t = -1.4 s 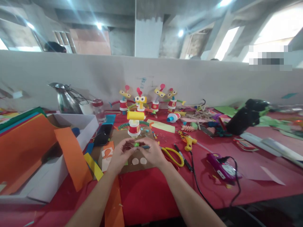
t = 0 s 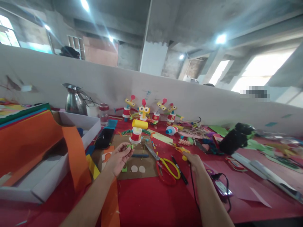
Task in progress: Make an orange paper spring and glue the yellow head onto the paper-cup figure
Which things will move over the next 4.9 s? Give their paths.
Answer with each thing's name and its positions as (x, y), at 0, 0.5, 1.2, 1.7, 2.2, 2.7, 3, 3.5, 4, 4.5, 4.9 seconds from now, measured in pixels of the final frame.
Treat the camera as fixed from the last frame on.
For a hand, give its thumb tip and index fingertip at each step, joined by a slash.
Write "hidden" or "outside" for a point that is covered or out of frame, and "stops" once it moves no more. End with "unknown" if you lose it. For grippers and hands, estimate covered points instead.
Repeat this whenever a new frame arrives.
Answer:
yellow hot glue gun: (186, 153) (179, 151) (158, 156) (157, 155) (157, 156) (180, 149) (184, 154) stops
left hand: (131, 148)/(129, 145) (132, 149)/(131, 145) (132, 150)/(131, 146) (132, 151)/(131, 147) (131, 150)/(130, 146) (131, 148)/(130, 144) (138, 151)/(135, 139) (147, 149)/(146, 134) (137, 128)/(134, 123) (136, 126)/(135, 126) (136, 125)/(135, 125)
right hand: (181, 151)/(184, 155) (173, 156)/(173, 155) (156, 158)/(154, 166) (155, 159)/(155, 168) (154, 159)/(156, 169) (176, 144)/(177, 151) (182, 149)/(183, 152) (149, 146)/(144, 147) (146, 115)/(145, 113) (138, 116)/(137, 116) (137, 117)/(135, 116)

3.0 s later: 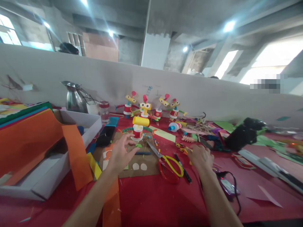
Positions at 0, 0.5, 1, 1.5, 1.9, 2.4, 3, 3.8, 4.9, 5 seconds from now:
yellow paper cylinder head: (141, 121) (141, 121) (141, 121) (140, 120) (138, 120) (138, 120) (142, 121) (142, 126) (141, 128) (141, 124)
small green paper spring: (139, 146) hidden hidden hidden hidden hidden (143, 119) (146, 125) (145, 132) (142, 123)
left hand: (138, 149)/(135, 136) (148, 147)/(146, 131) (137, 125)/(134, 120) (136, 122)/(136, 123) (136, 122)/(135, 122) (136, 122)/(136, 121) (136, 125)/(135, 122) (129, 126)/(136, 122) (136, 135)/(129, 118) (139, 134)/(131, 117)
right hand: (185, 146)/(186, 148) (149, 144)/(144, 145) (147, 112)/(146, 110) (139, 112)/(137, 112) (137, 114)/(135, 113) (137, 113)/(136, 112) (149, 116)/(146, 111) (153, 126)/(145, 115) (146, 130)/(143, 122) (144, 127)/(143, 120)

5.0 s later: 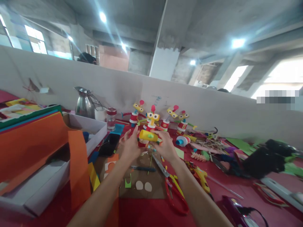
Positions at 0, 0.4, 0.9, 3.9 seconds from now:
yellow paper cylinder head: (148, 136) (149, 130) (147, 132) (144, 126)
paper-cup body with green spring arms: (143, 145) (144, 143) (144, 142) (144, 139)
small green paper spring: (150, 136) (150, 125) (146, 128) (142, 121)
left hand: (145, 148)/(138, 127) (147, 144)/(143, 135) (146, 142)/(143, 137) (148, 143)/(145, 137)
right hand: (152, 140)/(151, 132) (151, 132)/(151, 128) (145, 139)/(150, 127) (143, 133)/(142, 127)

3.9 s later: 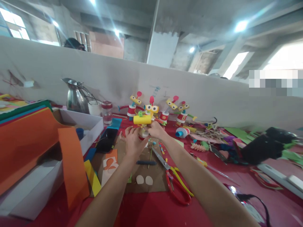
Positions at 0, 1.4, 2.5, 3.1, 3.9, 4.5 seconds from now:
yellow paper cylinder head: (143, 120) (149, 148) (149, 152) (146, 148) (148, 148) (144, 144)
small green paper spring: (141, 114) hidden (146, 161) (150, 156) (155, 153) (159, 146)
left hand: (147, 137)/(144, 131) (154, 154)/(151, 148) (154, 152)/(151, 146) (149, 148)/(145, 144) (155, 153)/(151, 148) (145, 146)/(146, 142)
right hand: (141, 126)/(140, 121) (152, 156)/(150, 156) (160, 149)/(155, 146) (163, 147)/(158, 146) (155, 156)/(154, 152) (164, 147)/(162, 144)

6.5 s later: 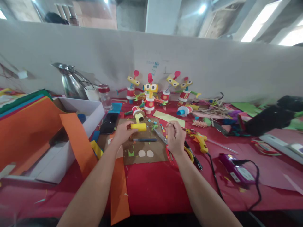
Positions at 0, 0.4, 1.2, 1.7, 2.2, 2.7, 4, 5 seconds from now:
yellow paper cylinder head: (138, 127) (139, 130) (111, 111) (105, 109) (103, 108) (104, 108) (146, 136) (142, 138)
left hand: (137, 131)/(135, 124) (137, 131)/(134, 122) (113, 114)/(109, 113) (107, 112)/(102, 111) (106, 112)/(101, 110) (106, 112)/(101, 109) (134, 143)/(134, 131) (141, 121)/(138, 116)
right hand: (170, 124)/(166, 127) (170, 125)/(166, 129) (131, 113)/(137, 114) (135, 120)/(137, 113) (135, 123)/(137, 115) (138, 124)/(138, 115) (170, 172)/(168, 176) (145, 141)/(143, 135)

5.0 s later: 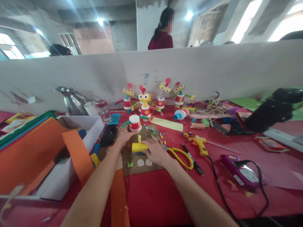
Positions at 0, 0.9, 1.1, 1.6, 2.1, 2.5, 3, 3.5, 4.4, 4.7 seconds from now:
red and yellow handled scissors: (172, 153) (168, 153) (168, 152) (173, 157) (183, 188) (183, 183) (183, 185) (184, 183) (174, 155) (171, 151)
yellow paper cylinder head: (140, 147) (142, 147) (143, 148) (128, 171) (127, 192) (127, 195) (131, 198) (131, 199) (128, 152) (139, 144)
left hand: (138, 131)/(135, 126) (146, 149)/(139, 144) (145, 151)/(140, 144) (128, 173)/(125, 159) (125, 198)/(124, 177) (125, 203)/(124, 179) (129, 205)/(128, 181) (130, 207)/(130, 182) (130, 158)/(125, 147) (138, 147)/(137, 141)
right hand: (143, 150)/(141, 144) (169, 148)/(166, 145) (177, 163)/(174, 154) (177, 166)/(174, 150) (184, 220)/(178, 179) (185, 215)/(176, 176) (185, 205)/(175, 174) (197, 195)/(177, 174) (176, 161)/(177, 152) (174, 157)/(175, 151)

